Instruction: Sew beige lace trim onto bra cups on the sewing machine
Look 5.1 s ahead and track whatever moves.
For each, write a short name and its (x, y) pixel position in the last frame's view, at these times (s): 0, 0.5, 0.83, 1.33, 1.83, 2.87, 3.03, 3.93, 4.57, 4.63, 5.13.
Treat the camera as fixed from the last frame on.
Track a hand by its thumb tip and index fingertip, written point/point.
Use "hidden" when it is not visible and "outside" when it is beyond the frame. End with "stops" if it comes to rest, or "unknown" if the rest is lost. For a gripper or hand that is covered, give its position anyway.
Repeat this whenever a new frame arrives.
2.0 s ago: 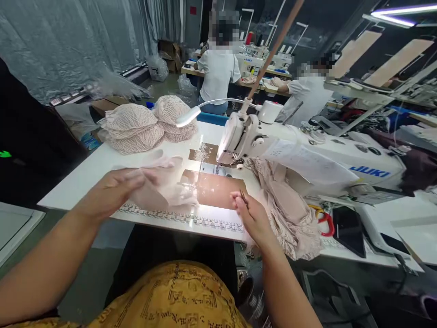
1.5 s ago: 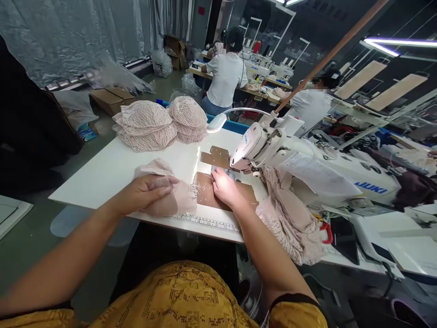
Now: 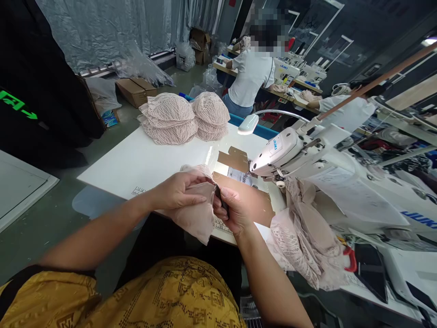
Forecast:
beige bra cup with lace wing: (194, 210) (197, 208) (196, 208) (179, 188) (151, 178) (157, 173) (148, 163) stops
black thread snips: (221, 199) (222, 195) (223, 193) (262, 209) (269, 219) stops
beige lace-covered bra cup: hidden hidden hidden hidden hidden hidden (241, 211) (219, 275) (223, 234) (218, 237) (218, 236)
left hand: (207, 201)/(213, 184) (213, 186)/(212, 195) (211, 189)/(207, 199) (187, 168)/(185, 152) (170, 159)/(174, 141) (157, 184)/(163, 180) (183, 202)/(189, 179) (210, 259)/(227, 219) (215, 210)/(210, 221) (216, 211)/(211, 222) (216, 217)/(212, 226)
right hand: (221, 189)/(215, 196) (223, 187)/(219, 196) (228, 183)/(222, 187) (260, 207)/(258, 203) (234, 204)/(230, 195) unknown

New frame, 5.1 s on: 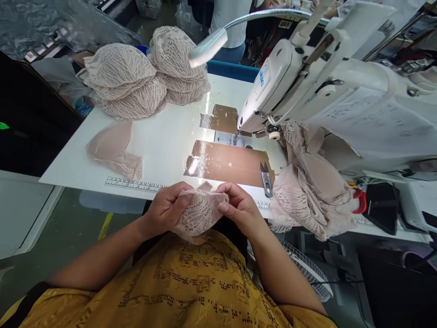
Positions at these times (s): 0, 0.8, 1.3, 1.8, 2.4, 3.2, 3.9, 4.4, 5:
beige lace-covered bra cup: (199, 212) (211, 199) (209, 197) (206, 203) (205, 178) (209, 174) (219, 173) (194, 116) (214, 142)
left hand: (192, 193)/(194, 203) (163, 174)/(194, 178) (187, 214)/(184, 221) (181, 205)/(185, 206) (206, 186)/(211, 172) (213, 159)/(209, 170) (229, 166)/(223, 169) (197, 112)/(190, 119) (236, 154)/(228, 160)
right hand: (218, 205)/(218, 199) (230, 193)/(222, 198) (240, 190)/(235, 188) (226, 208)/(225, 205) (211, 179)/(215, 184) (221, 158)/(224, 166) (229, 162)/(236, 173) (251, 153)/(247, 158) (241, 159)/(232, 161)

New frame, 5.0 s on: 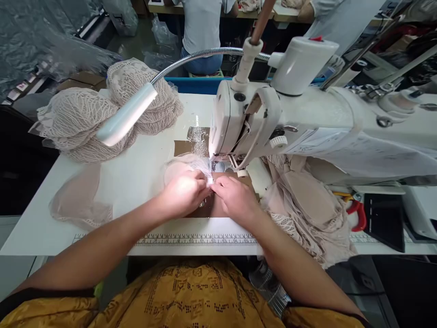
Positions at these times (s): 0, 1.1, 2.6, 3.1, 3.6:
beige bra cup with lace wing: (81, 198) (81, 198) (72, 222) (178, 246) hidden
beige lace-covered bra cup: (186, 179) (188, 170) (145, 190) (145, 190) (93, 205)
left hand: (210, 189)/(205, 193) (208, 175)/(213, 170) (28, 228)/(44, 226) (152, 235)/(160, 225) (116, 228)/(115, 200)
right hand: (219, 190)/(211, 191) (221, 183)/(211, 175) (206, 201)/(205, 191) (172, 256)/(178, 235) unknown

